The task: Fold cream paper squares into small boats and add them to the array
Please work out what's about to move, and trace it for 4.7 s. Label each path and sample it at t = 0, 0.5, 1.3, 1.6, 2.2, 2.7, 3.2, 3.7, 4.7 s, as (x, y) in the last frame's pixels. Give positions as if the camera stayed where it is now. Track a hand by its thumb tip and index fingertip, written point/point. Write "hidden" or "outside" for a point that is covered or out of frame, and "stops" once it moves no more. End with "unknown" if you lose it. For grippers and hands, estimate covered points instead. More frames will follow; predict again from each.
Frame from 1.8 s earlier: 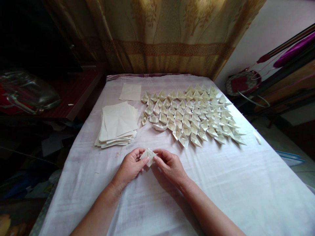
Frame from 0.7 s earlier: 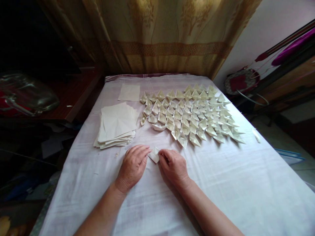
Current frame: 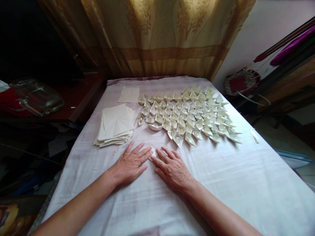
left hand: (147, 165)/(154, 153) (148, 160)/(154, 150) (148, 163)/(154, 153) (145, 166)/(154, 158) (149, 160)/(153, 150) (151, 159)/(152, 156) (148, 152)/(147, 154) (147, 150)/(145, 152) (145, 152)/(153, 147)
right hand: (156, 168)/(151, 156) (153, 174)/(149, 160) (158, 169)/(153, 157) (156, 167)/(152, 157) (155, 163)/(151, 154) (152, 156)/(152, 156) (155, 152)/(155, 154) (156, 150)/(157, 154) (157, 148)/(155, 150)

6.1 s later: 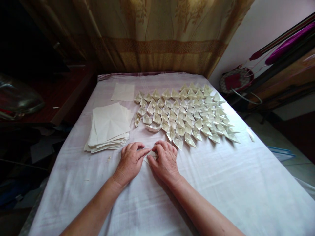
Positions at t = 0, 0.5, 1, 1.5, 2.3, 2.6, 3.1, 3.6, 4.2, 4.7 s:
cream origami paper piece: (151, 156) (151, 157) (152, 158) (156, 155) (155, 161) (155, 159) (155, 161) (155, 161) (153, 161) (152, 160)
left hand: (144, 155)/(151, 150) (150, 154)/(150, 151) (147, 155)/(148, 154) (154, 155)/(152, 156) (148, 165)/(150, 165) (150, 163)/(149, 164) (150, 160)/(147, 163) (149, 160)/(147, 162) (149, 159)/(147, 160) (147, 161)/(150, 157)
right hand: (151, 154)/(152, 151) (161, 162)/(158, 159) (161, 161)/(158, 155) (159, 158)/(156, 157) (159, 166)/(156, 164) (159, 160)/(161, 163) (160, 157)/(163, 163) (160, 157)/(163, 162) (155, 155)/(157, 155) (155, 157)/(157, 156)

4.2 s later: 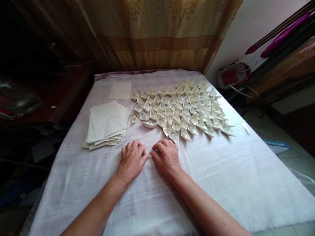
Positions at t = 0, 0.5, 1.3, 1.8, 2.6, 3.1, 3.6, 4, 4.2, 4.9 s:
cream origami paper piece: (150, 156) (149, 155) (152, 154) (154, 154) (154, 153) (146, 139) (145, 142) (144, 143) (143, 143) (145, 140)
left hand: (146, 155)/(144, 155) (144, 156)/(147, 153) (145, 155)/(151, 152) (149, 154)/(151, 152) (149, 154)/(150, 153) (148, 141)/(144, 139) (147, 140)/(143, 143) (145, 140)/(143, 145) (145, 140)/(143, 140) (147, 145)/(147, 137)
right hand: (152, 150)/(153, 151) (152, 152)/(153, 151) (160, 153)/(158, 154) (160, 153)/(159, 153) (159, 156)/(156, 150) (148, 139)/(147, 140) (150, 139)/(149, 146) (150, 140)/(149, 149) (149, 142)/(147, 143) (151, 138)/(149, 142)

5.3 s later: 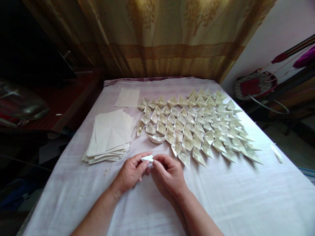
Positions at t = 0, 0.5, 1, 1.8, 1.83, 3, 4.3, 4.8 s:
cream origami paper piece: (148, 159) (152, 161) (155, 158) (151, 159) (150, 159) (150, 159) (150, 161) (149, 162)
left hand: (151, 161)/(152, 153) (150, 164)/(155, 155) (149, 160)/(154, 152) (149, 160)/(152, 152) (149, 160)/(152, 153) (148, 161)/(149, 156) (154, 168)/(149, 162) (153, 166)/(148, 162)
right hand: (155, 161)/(151, 163) (159, 158)/(154, 159) (154, 161)/(156, 155) (158, 163)/(149, 156) (158, 163)/(149, 155) (159, 162)/(152, 158) (158, 162)/(149, 161) (159, 163)/(150, 161)

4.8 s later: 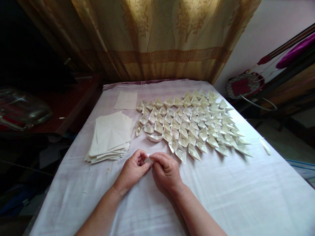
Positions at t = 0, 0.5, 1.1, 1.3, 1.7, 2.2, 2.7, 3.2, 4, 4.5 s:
left hand: (152, 163)/(147, 159) (153, 162)/(147, 155) (154, 162)/(152, 161) (154, 162)/(151, 162) (154, 165)/(152, 165) (154, 164)/(150, 169) (154, 165)/(151, 171) (150, 160)/(148, 168) (150, 158)/(147, 160) (152, 159)/(149, 162)
right hand: (157, 160)/(149, 158) (154, 158)/(152, 162) (155, 158)/(153, 162) (156, 157)/(154, 164) (155, 158)/(154, 163) (154, 157)/(152, 159) (155, 158)/(155, 166) (154, 159)/(153, 164) (152, 161)/(152, 168) (153, 160)/(151, 165)

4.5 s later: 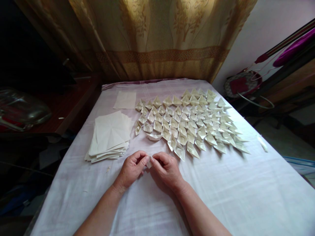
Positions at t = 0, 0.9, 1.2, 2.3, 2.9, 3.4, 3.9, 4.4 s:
cream origami paper piece: (149, 162) (141, 149) (149, 155) (148, 159) (148, 159) (149, 157) (149, 155) (149, 154)
left hand: (151, 157)/(148, 160) (136, 147)/(135, 151) (141, 152)/(141, 155) (144, 164)/(147, 159) (145, 162)/(147, 158) (147, 156)/(143, 159) (146, 153)/(144, 154) (145, 152)/(144, 151)
right hand: (152, 158)/(150, 163) (161, 151)/(159, 156) (151, 162)/(156, 144) (151, 161)/(151, 165) (149, 161)/(149, 160) (151, 155)/(152, 161) (154, 152)/(155, 155) (154, 152)/(154, 153)

